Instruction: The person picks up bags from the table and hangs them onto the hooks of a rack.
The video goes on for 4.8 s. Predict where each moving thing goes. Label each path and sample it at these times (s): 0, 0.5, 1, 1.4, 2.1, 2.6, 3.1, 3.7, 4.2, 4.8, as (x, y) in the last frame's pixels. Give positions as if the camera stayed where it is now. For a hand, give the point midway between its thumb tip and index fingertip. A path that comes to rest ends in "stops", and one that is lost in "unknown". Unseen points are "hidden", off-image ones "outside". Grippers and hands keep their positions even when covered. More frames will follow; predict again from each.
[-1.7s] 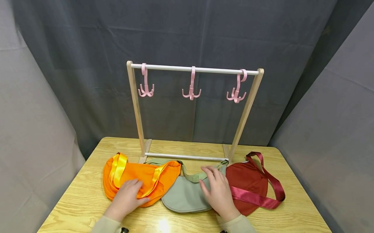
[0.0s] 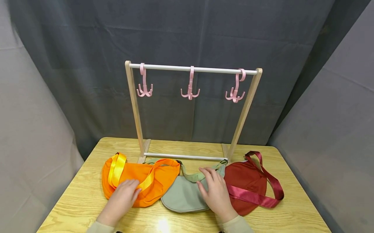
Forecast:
orange shoulder bag: (140, 181) (140, 181) (140, 182) (140, 182) (138, 185) (138, 187) (138, 189) stops
left hand: (147, 189) (147, 187) (150, 181) (154, 176) (164, 174) (165, 178) (167, 180) (168, 180) (161, 179) (156, 178)
right hand: (203, 173) (202, 173) (198, 173) (191, 171) (175, 175) (169, 176) (167, 178) (168, 179) (170, 177) (172, 176)

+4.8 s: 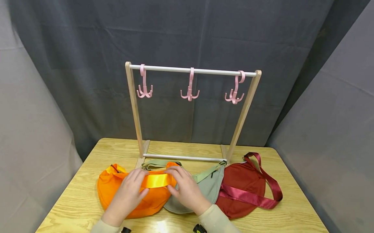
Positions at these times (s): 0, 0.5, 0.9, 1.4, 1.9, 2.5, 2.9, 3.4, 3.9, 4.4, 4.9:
orange shoulder bag: (139, 192) (140, 193) (140, 193) (141, 194) (141, 195) (144, 198) (146, 200) (148, 202) stops
left hand: (156, 179) (151, 178) (149, 178) (148, 176) (148, 173) (149, 170) (149, 168) (148, 164) (149, 161) (144, 158) (142, 154)
right hand: (172, 177) (175, 176) (177, 175) (179, 174) (180, 171) (181, 167) (181, 165) (181, 163) (182, 159) (180, 154) (179, 150)

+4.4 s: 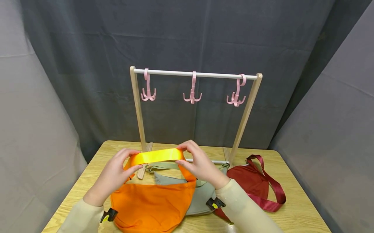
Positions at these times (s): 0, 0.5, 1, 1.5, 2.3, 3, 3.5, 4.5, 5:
orange shoulder bag: (153, 205) (153, 205) (153, 205) (153, 206) (155, 205) (156, 199) (156, 193) (153, 179) (151, 176)
left hand: (148, 159) (146, 156) (145, 148) (148, 138) (150, 128) (148, 120) (146, 113) (144, 103) (143, 100)
right hand: (183, 155) (182, 151) (181, 144) (182, 135) (184, 129) (183, 120) (181, 113) (178, 103) (176, 100)

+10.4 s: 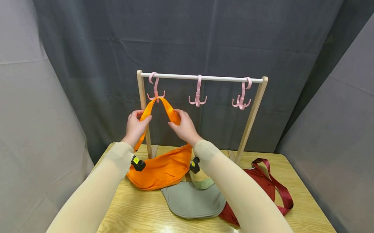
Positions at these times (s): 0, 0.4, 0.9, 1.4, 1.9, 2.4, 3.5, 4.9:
left hand: (154, 114) (154, 115) (153, 116) (153, 117) (154, 127) (162, 137) (176, 157) (187, 173)
right hand: (177, 116) (178, 118) (180, 120) (181, 125) (189, 129) (197, 134) (202, 153) (202, 180)

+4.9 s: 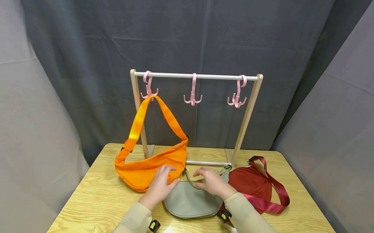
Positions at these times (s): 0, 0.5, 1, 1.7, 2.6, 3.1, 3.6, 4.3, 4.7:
sage green shoulder bag: (192, 196) (192, 196) (193, 196) (193, 197) (193, 201) (193, 203) stops
left hand: (184, 172) (188, 176) (191, 179) (193, 182) (198, 185) (199, 188) (198, 188) (195, 184) (195, 183)
right hand: (199, 179) (203, 182) (204, 186) (203, 185) (201, 186) (200, 188) (201, 189) (204, 184) (205, 183)

